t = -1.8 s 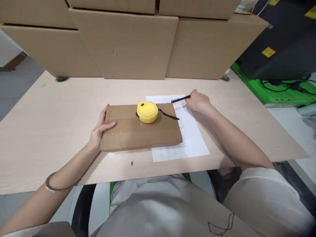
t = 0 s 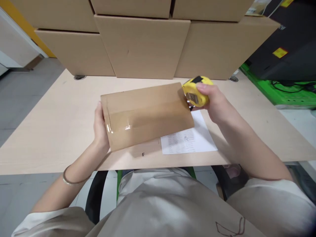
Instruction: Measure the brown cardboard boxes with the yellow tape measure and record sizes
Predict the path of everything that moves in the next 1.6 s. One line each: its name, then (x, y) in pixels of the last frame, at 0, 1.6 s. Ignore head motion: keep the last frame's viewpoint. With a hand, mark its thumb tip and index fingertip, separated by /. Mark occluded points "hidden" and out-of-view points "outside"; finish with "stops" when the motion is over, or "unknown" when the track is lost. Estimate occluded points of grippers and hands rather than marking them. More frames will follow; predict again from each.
small brown cardboard box: (147, 116) (162, 121)
yellow tape measure: (197, 92) (155, 74)
left hand: (96, 95)/(113, 98) (152, 94)/(145, 70)
right hand: (189, 85)/(182, 93) (139, 61)/(150, 76)

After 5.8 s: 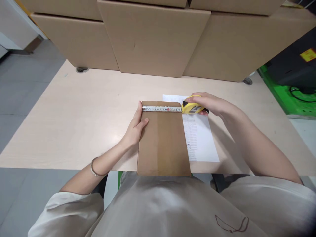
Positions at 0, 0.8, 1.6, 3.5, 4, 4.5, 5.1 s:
small brown cardboard box: (163, 137) (163, 137) (163, 137) (157, 127) (156, 125) (155, 125) (153, 125)
yellow tape measure: (193, 105) hidden (174, 90) (124, 106) (163, 108) (199, 110) (145, 114)
left hand: (147, 118)/(140, 100) (148, 118)/(138, 100) (138, 186)/(128, 141) (132, 121)/(128, 101) (132, 121)/(121, 98) (132, 120)/(120, 98) (133, 126)/(119, 100)

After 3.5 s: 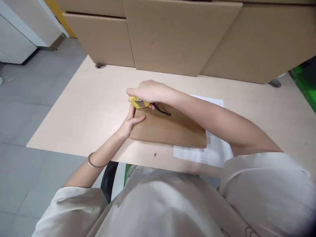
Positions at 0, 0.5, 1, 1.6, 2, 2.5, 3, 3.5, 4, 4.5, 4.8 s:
yellow tape measure: (140, 101) (179, 106) (217, 110) (159, 111) (158, 114) stops
black pen: (211, 109) (211, 109) (211, 109) (211, 109) (211, 109) (209, 110) (248, 134) (246, 136) stops
left hand: (146, 116)/(142, 97) (145, 117)/(136, 93) (146, 116)/(135, 94) (146, 122)/(134, 96) (146, 124)/(136, 96) stops

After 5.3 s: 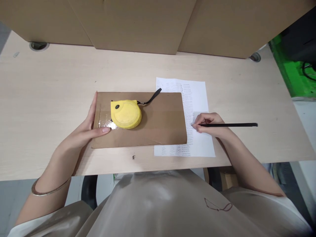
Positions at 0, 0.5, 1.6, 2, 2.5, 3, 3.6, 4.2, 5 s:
black pen: (226, 125) (227, 124) (229, 126) (231, 126) (230, 126) (230, 126) (231, 126) (233, 116) (184, 115)
right hand: (189, 127)/(200, 128) (190, 127)/(200, 128) (189, 127)/(202, 129) (191, 127)/(202, 129) (190, 127)/(203, 129) (192, 127)/(203, 129) (192, 128)/(204, 128) (194, 122)/(209, 126) (127, 131)/(131, 103)

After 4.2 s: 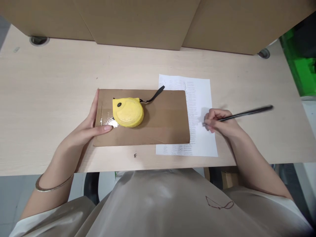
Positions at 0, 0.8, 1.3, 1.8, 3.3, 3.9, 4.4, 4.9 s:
small brown cardboard box: (143, 117) (143, 117) (147, 117) (123, 96) (148, 113) (148, 113) (143, 110) (115, 110)
yellow tape measure: (128, 112) (128, 112) (210, 90) (220, 32) (146, 30) (183, 40) (142, 15) (202, 24)
black pen: (238, 115) (189, 113) stops
left hand: (115, 127)/(100, 89) (115, 128)/(105, 91) (99, 100)/(103, 96) (12, 91)/(63, 87) (138, 77)/(133, 25) (138, 80)/(135, 37) (133, 78)/(115, 31) (98, 88)/(92, 62)
right hand: (197, 121)/(212, 125) (129, 130)/(133, 100) (194, 93)/(199, 100) outside/(186, 37) (126, 15)/(140, 42) (168, 18)/(168, 46) outside/(139, 24) outside/(182, 34)

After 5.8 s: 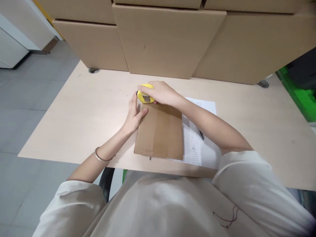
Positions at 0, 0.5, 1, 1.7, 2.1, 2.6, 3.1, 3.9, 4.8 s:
small brown cardboard box: (160, 127) (161, 126) (161, 126) (161, 125) (153, 113) (160, 121) stops
yellow tape measure: (146, 94) (196, 99) (193, 101) (176, 77) (191, 77) (214, 124) (168, 105) (198, 104) (183, 107)
left hand: (149, 109)/(140, 91) (148, 109)/(145, 92) (148, 109)/(145, 93) (141, 169)/(134, 121) (122, 124)/(115, 115) (134, 112)/(131, 98) (136, 115)/(131, 102) (135, 116)/(130, 97) (136, 121)/(127, 98)
right hand: (132, 84)/(149, 93) (190, 94)/(198, 100) (187, 94)/(194, 102) (170, 68)/(171, 80) (189, 68)/(187, 77) (216, 118)/(204, 120) (162, 99)/(171, 103) (192, 97)/(196, 104) (178, 108)/(185, 104)

